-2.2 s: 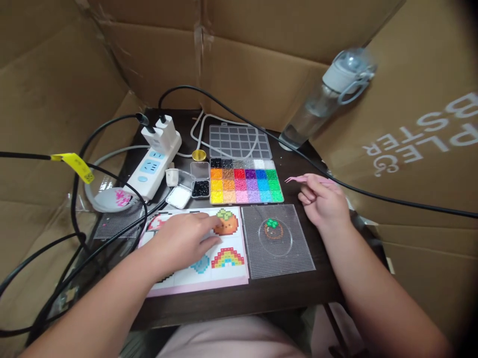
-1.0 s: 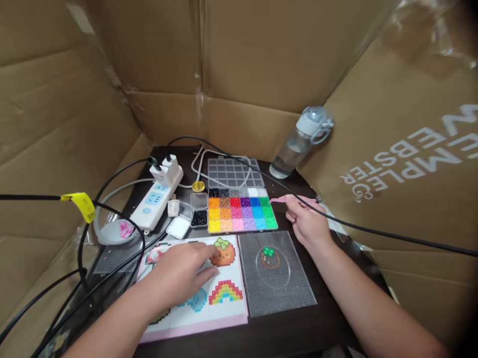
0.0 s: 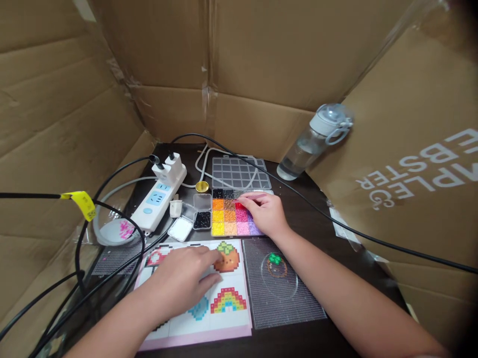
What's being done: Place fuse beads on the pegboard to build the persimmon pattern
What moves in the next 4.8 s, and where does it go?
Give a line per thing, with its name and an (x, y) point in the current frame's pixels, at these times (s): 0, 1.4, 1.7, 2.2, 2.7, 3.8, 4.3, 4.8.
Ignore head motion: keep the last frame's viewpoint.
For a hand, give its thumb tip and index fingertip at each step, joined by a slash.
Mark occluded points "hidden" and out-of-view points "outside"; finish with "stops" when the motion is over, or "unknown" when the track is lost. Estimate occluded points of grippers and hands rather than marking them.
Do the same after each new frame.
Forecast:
pink tweezers: (249, 198) (250, 199) (250, 199) (250, 200) (251, 198) (307, 233) (319, 260) (318, 261)
right hand: (241, 198)/(238, 201) (242, 198)/(239, 202) (242, 197)/(239, 201) (243, 197)/(238, 201) (244, 196)/(239, 201) (298, 228)/(294, 230) (311, 257)/(304, 257) (309, 257)/(303, 258)

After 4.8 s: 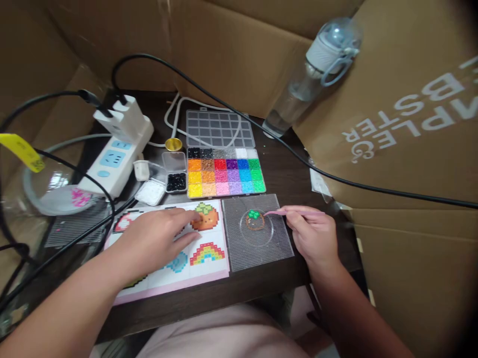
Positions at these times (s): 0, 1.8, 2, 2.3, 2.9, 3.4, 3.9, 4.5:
pink tweezers: (293, 213) (303, 208) (311, 204) (315, 192) (260, 159) (295, 178) (282, 197) (281, 196)
right hand: (285, 210)/(279, 211) (300, 206)/(297, 207) (313, 200)/(313, 202) (314, 180)/(318, 186) (260, 153)/(260, 161) (289, 174)/(284, 174) (275, 191)/(269, 193) (272, 194)/(268, 195)

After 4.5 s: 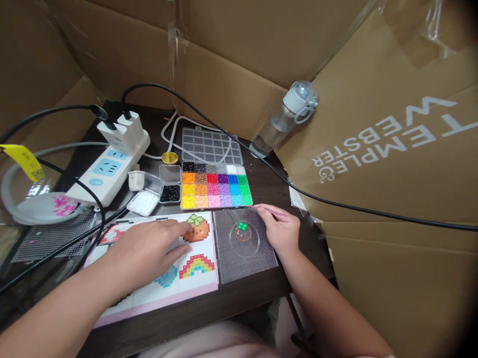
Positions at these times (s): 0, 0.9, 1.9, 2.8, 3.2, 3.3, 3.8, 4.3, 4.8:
pink tweezers: (267, 209) (268, 209) (269, 183) (276, 179) (270, 168) (268, 167) (264, 172) (258, 184) (251, 186)
right hand: (259, 207)/(255, 208) (261, 208)/(256, 209) (265, 182)/(264, 183) (275, 175)/(275, 179) (262, 166)/(262, 165) (261, 165)/(260, 165) (255, 171)/(253, 170) (252, 184)/(247, 187) (241, 186)/(238, 186)

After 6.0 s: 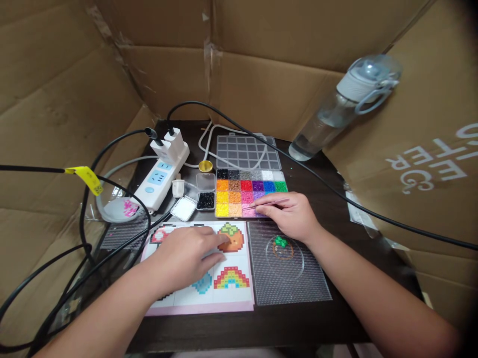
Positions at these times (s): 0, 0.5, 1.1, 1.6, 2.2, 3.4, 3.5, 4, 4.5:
pink tweezers: (267, 204) (266, 205) (266, 204) (268, 203) (288, 204) (329, 260) (329, 261) (327, 261) (333, 255)
right hand: (256, 206)/(251, 207) (254, 207)/(250, 208) (254, 207)/(250, 206) (256, 204)/(253, 205) (271, 204)/(268, 205) (313, 256)/(309, 255) (313, 255)/(309, 253) (313, 255)/(308, 253) (322, 253)/(318, 249)

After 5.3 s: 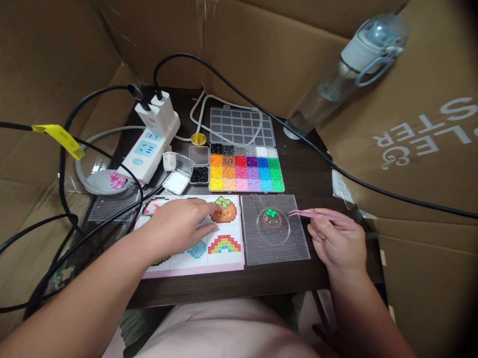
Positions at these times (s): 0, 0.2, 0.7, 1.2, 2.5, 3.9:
pink tweezers: (320, 215) (319, 213) (320, 210) hidden (254, 166) (256, 166)

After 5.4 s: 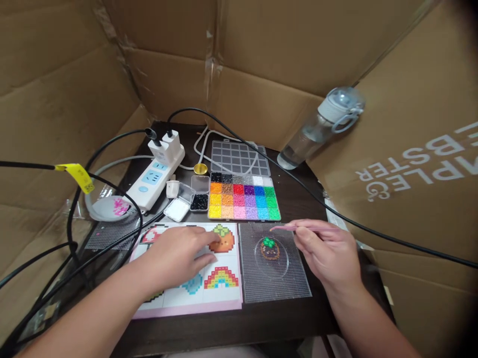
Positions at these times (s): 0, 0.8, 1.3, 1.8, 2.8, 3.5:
pink tweezers: (300, 228) (313, 242) stops
right hand: (295, 227)/(289, 226) (308, 241)/(304, 239) stops

